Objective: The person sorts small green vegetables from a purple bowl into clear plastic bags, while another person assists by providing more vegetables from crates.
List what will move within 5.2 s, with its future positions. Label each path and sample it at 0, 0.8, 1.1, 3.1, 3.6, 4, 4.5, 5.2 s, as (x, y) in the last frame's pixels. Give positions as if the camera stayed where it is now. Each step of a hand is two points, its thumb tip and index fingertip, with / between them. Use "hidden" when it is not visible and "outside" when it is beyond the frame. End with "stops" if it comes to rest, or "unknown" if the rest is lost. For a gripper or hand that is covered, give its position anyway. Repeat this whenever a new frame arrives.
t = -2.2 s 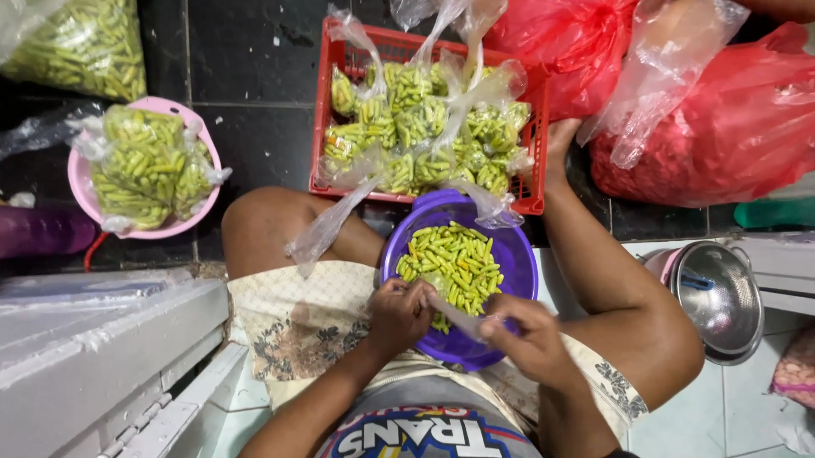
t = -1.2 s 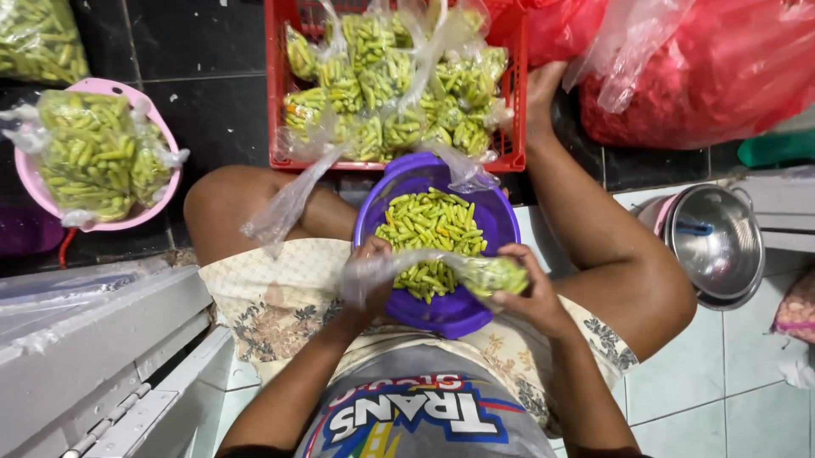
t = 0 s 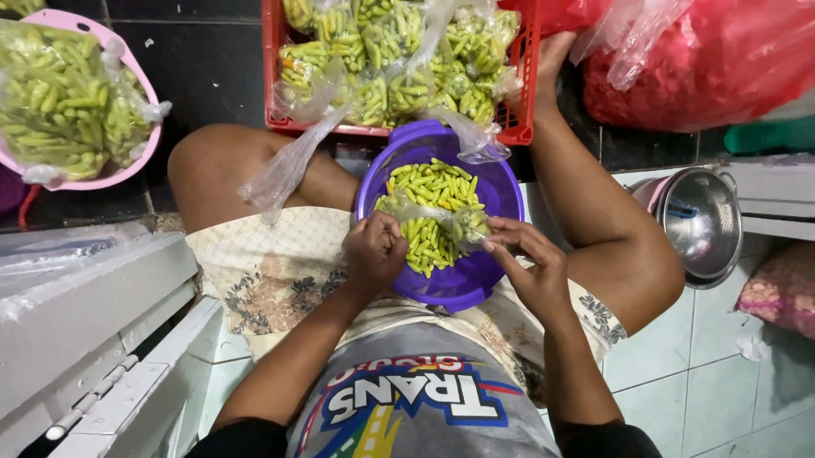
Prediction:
clear plastic bag of green chilies: (443, 220) (495, 259) (535, 247) (531, 58) stops
clear plastic bag of green chilies: (329, 125) (329, 125) (329, 125) (329, 125) (329, 125) (355, 128) (445, 222) (438, 217)
right hand: (484, 246)/(486, 240) (581, 283)/(601, 277) (655, 281)/(683, 283) (442, 389)/(397, 360) (373, 125)/(365, 89) (371, 113)/(369, 91) (483, 212)/(492, 161) (464, 207)/(464, 195)

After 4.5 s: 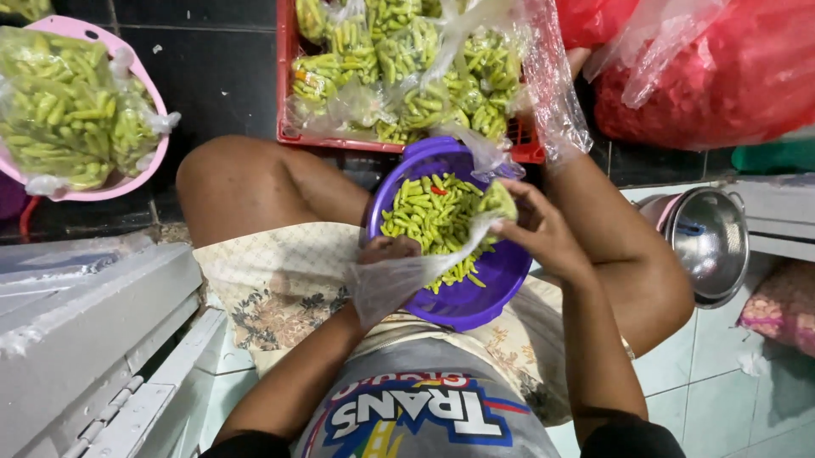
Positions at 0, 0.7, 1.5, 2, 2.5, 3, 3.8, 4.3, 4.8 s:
clear plastic bag of green chilies: (456, 244) (445, 234) (515, 280) (515, 280) (563, 271) (621, 112) (533, 95) stops
clear plastic bag of green chilies: (446, 121) (446, 121) (446, 121) (446, 121) (446, 121) (446, 121) (446, 121) (494, 101) (420, 225)
left hand: (402, 264)/(408, 257) (413, 258)/(413, 261) (420, 258)/(417, 257) (414, 259)/(414, 257) (415, 258)/(414, 252) (416, 258)/(414, 255) (414, 257)/(412, 263) stops
right hand: (491, 231)/(501, 180) (470, 224)/(470, 210) (597, 313)/(602, 295) (626, 331)/(634, 312) (710, 327)/(730, 302) (693, 222)/(697, 225) (497, 179)/(506, 139) (538, 101)/(551, 86) (482, 236)/(477, 194)

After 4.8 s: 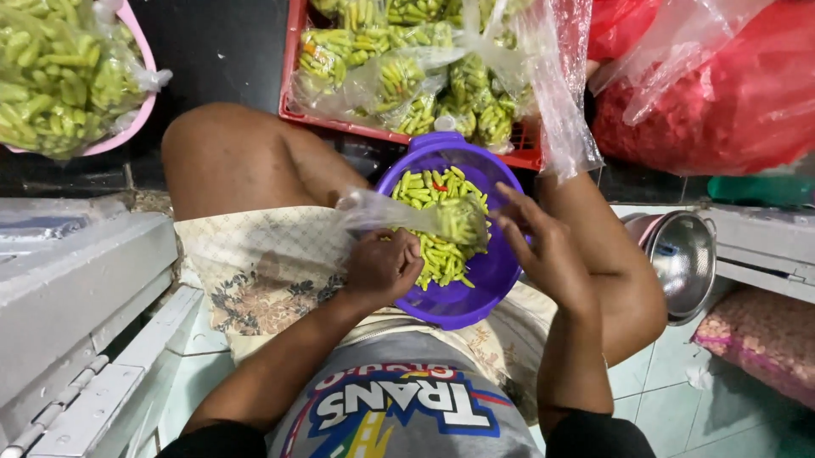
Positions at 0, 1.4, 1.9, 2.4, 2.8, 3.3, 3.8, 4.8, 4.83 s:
clear plastic bag of green chilies: (433, 219) (487, 244) (574, 291) (603, 279) (700, 101) (618, 15) stops
clear plastic bag of green chilies: hidden hidden hidden hidden (472, 81) (472, 81) (467, 66) (481, 232) (480, 233)
right hand: (493, 237)/(492, 194) (548, 272)/(555, 257) (704, 337)/(710, 337) (795, 298)/(794, 287) (758, 205)/(777, 193) (533, 124)/(544, 99) (452, 93)/(479, 67) (496, 253)/(509, 220) (497, 253)/(508, 229)

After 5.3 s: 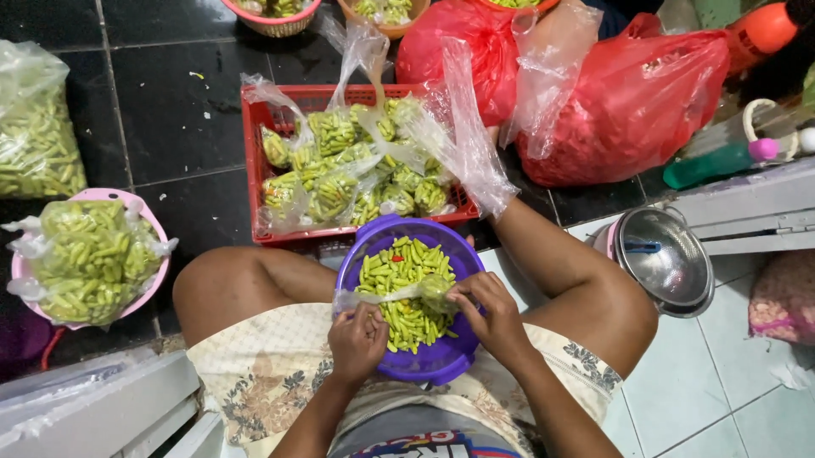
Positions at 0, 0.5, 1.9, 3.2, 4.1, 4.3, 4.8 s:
clear plastic bag of green chilies: (414, 295) (438, 309) (476, 300) (513, 129) (476, 121) stops
clear plastic bag of green chilies: hidden hidden (337, 201) (337, 201) (337, 201) (359, 191) (411, 297)
right hand: (454, 300)/(454, 295) (492, 334)/(486, 326) (628, 316)/(625, 307) (577, 172)/(584, 163) (344, 227)/(321, 189) (359, 208)/(363, 180) (422, 292)/(417, 273)

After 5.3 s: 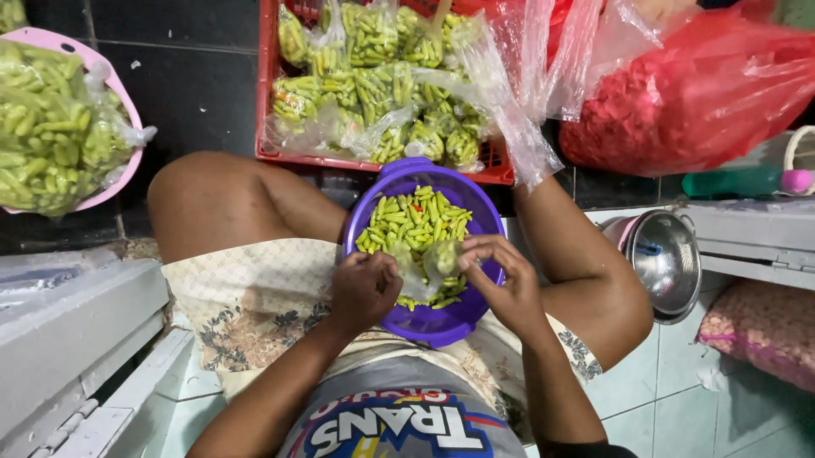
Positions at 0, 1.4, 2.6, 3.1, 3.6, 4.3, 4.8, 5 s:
clear plastic bag of green chilies: (430, 263) hidden (530, 51) (529, 76) stops
clear plastic bag of green chilies: (386, 89) (386, 89) (386, 89) (386, 89) (378, 83) (477, 262) (443, 253) (446, 251)

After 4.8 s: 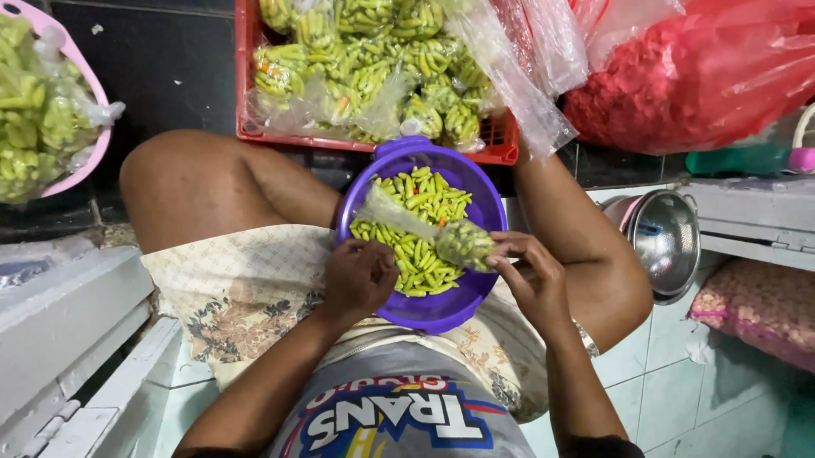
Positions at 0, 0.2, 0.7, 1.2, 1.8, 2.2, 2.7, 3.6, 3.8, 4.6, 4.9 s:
clear plastic bag of green chilies: (443, 235) (446, 233) (477, 286) (570, 286) (612, 68) (550, 37) (548, 64) stops
clear plastic bag of green chilies: hidden hidden hidden hidden (456, 69) (456, 69) (429, 63) (432, 244) (432, 255) (555, 326) (560, 323)
right hand: (483, 259)/(493, 247) (487, 256)/(486, 254) (566, 326)/(573, 312) (777, 344)/(784, 321) (667, 124)/(681, 117) (523, 90)/(530, 69) (417, 89)/(423, 55) (484, 244)/(485, 238) (500, 263)/(499, 261) (673, 375)/(661, 339) (695, 334)/(704, 330)

